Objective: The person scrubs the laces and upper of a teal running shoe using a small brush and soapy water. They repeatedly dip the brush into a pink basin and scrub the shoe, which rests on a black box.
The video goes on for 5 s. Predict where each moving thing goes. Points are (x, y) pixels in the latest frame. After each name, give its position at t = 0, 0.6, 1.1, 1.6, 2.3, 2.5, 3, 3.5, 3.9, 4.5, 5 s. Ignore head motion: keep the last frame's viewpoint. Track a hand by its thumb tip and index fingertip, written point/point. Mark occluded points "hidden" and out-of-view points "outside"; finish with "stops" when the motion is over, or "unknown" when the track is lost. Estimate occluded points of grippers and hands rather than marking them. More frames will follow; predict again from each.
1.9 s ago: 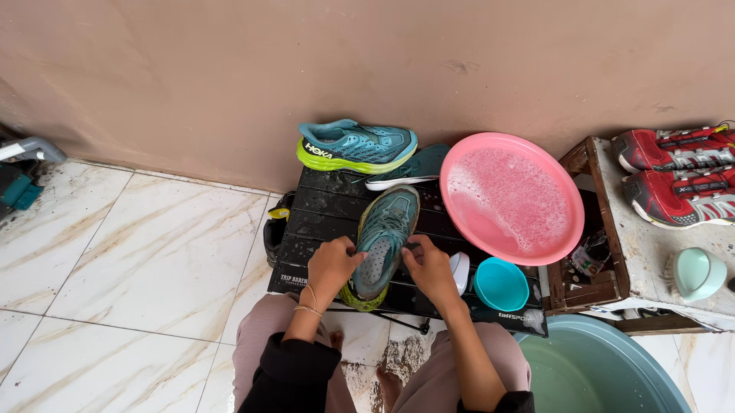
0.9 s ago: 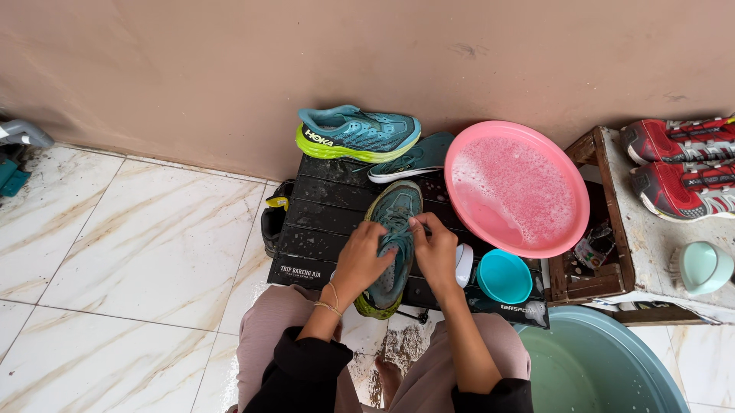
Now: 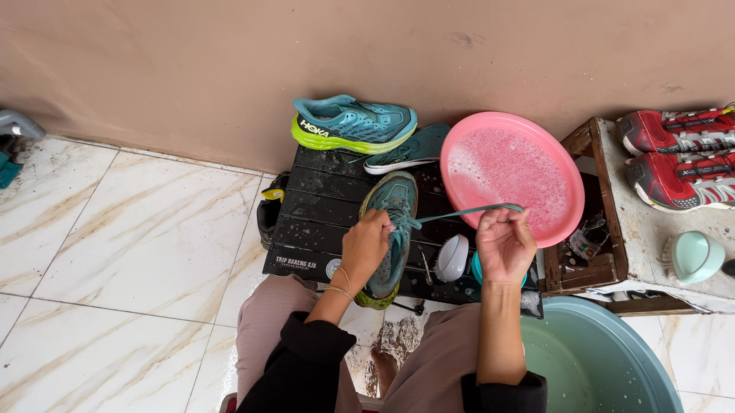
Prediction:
left hand: (391, 228)/(384, 232) (388, 227)/(387, 225) (399, 221)/(400, 222) (361, 194)/(359, 197) (389, 232)/(390, 233) (382, 218)/(385, 224) (398, 229)/(388, 231) (389, 226)/(390, 228) (374, 234)/(373, 221) (384, 247)/(380, 240) (385, 245)/(381, 238)
right hand: (526, 212)/(518, 221) (405, 224)/(406, 226) (412, 230)/(401, 218) (430, 219)/(434, 233) (399, 241)/(395, 233) (406, 227)/(409, 232) (401, 235)/(402, 230) (403, 223)/(401, 214) (397, 224)/(400, 227) (411, 221)/(401, 199) (407, 219)/(401, 221)

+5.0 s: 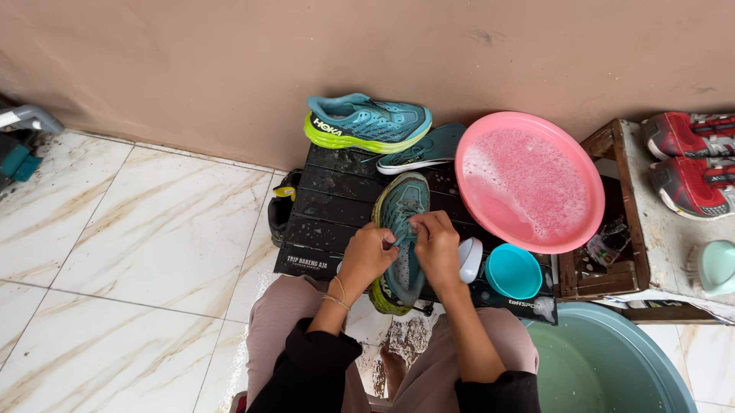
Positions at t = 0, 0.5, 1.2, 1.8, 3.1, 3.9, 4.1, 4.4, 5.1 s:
left hand: (395, 247)/(392, 239) (394, 246)/(390, 239) (395, 252)/(391, 246) (395, 249)/(390, 246) (398, 248)/(394, 244) (389, 222)/(386, 210) (386, 216)/(382, 214) (395, 237)/(390, 237) (391, 233)/(385, 234)
right hand: (419, 220)/(412, 222) (414, 231)/(396, 213) (441, 209)/(439, 204) (411, 239)/(399, 242) (434, 205)/(431, 207) (409, 245)/(420, 237) (418, 252)/(417, 235) (415, 255)/(410, 235) (405, 255)/(405, 242)

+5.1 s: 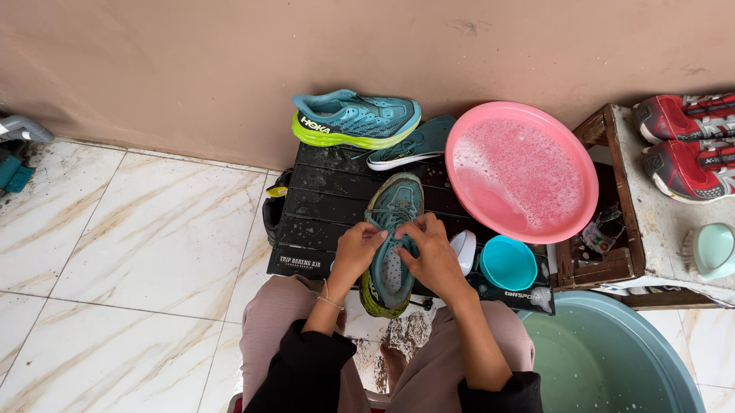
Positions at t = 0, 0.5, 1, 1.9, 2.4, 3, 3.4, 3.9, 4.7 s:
left hand: (384, 229)/(378, 230) (379, 222)/(372, 226) (372, 221)/(367, 223) (398, 223)/(404, 224) (397, 225)/(404, 223) (396, 236)/(402, 229) (393, 235)/(399, 226) (389, 245)/(405, 239) (387, 242)/(404, 233)
right hand: (397, 250)/(396, 237) (392, 242)/(394, 244) (431, 235)/(423, 230) (434, 238)/(428, 235) (422, 233)/(420, 237) (421, 233)/(421, 233) (416, 248)/(416, 241) (424, 229)/(430, 222) (422, 242)/(425, 238)

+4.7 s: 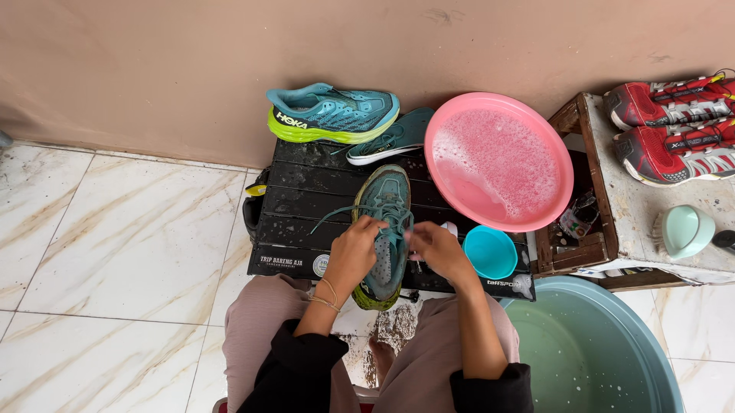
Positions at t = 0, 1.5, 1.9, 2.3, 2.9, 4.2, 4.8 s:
left hand: (370, 236)/(387, 226) (403, 240)/(386, 240) (393, 232)/(383, 241) (394, 230)/(383, 238) (390, 221)/(381, 234) (374, 234)/(363, 219) (372, 239)/(372, 239)
right hand: (405, 234)/(408, 230) (404, 237)/(402, 234) (407, 242)/(402, 246) (400, 234)/(404, 240) (389, 237)/(388, 249) (385, 212)/(374, 208) (384, 213)/(381, 211)

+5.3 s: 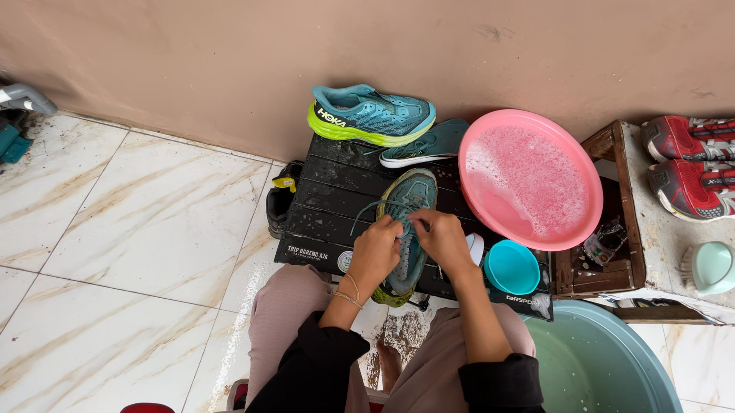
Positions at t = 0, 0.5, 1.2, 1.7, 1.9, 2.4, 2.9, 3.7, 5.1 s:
left hand: (397, 239)/(397, 239) (396, 237)/(396, 237) (399, 239)/(398, 239) (399, 239)/(398, 239) (396, 240)/(395, 239) (395, 235)/(396, 238) (384, 211)/(392, 208) (392, 218)/(398, 213) (393, 204)/(393, 210)
right hand: (416, 220)/(408, 215) (414, 225)/(404, 219) (415, 215)/(408, 215) (411, 227)/(409, 230) (425, 205)/(423, 209) (414, 227)/(407, 224) (419, 217)/(416, 216) (410, 201)/(408, 208) (401, 218)/(403, 224)

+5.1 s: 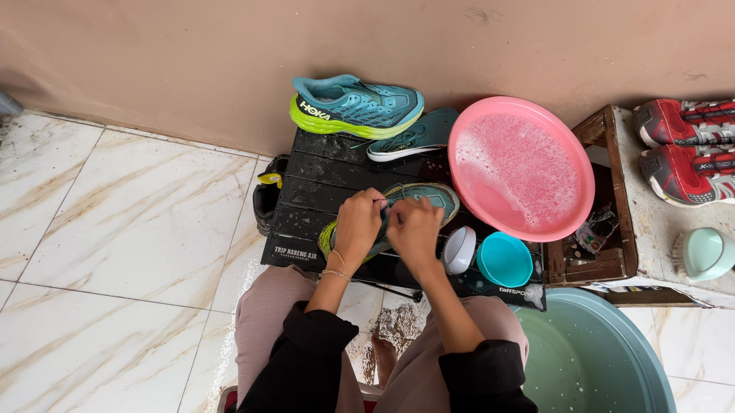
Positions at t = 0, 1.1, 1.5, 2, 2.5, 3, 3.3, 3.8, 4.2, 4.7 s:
left hand: (381, 199)/(381, 206) (381, 205)/(382, 213) (381, 209)/(380, 215) (397, 211)/(395, 211) (394, 214)/(385, 203) (382, 216)/(377, 219) (378, 216)/(374, 225) (392, 219)/(378, 223) (385, 210)/(377, 214) (391, 215)/(383, 218)
right hand: (389, 213)/(391, 220) (397, 198)/(396, 187) (439, 180)/(430, 187) (418, 216)/(409, 208) (403, 230)/(398, 218) (395, 223)/(395, 218) (386, 230)/(397, 235) (394, 238)/(406, 237) (391, 268)/(399, 276) (386, 259)/(393, 274)

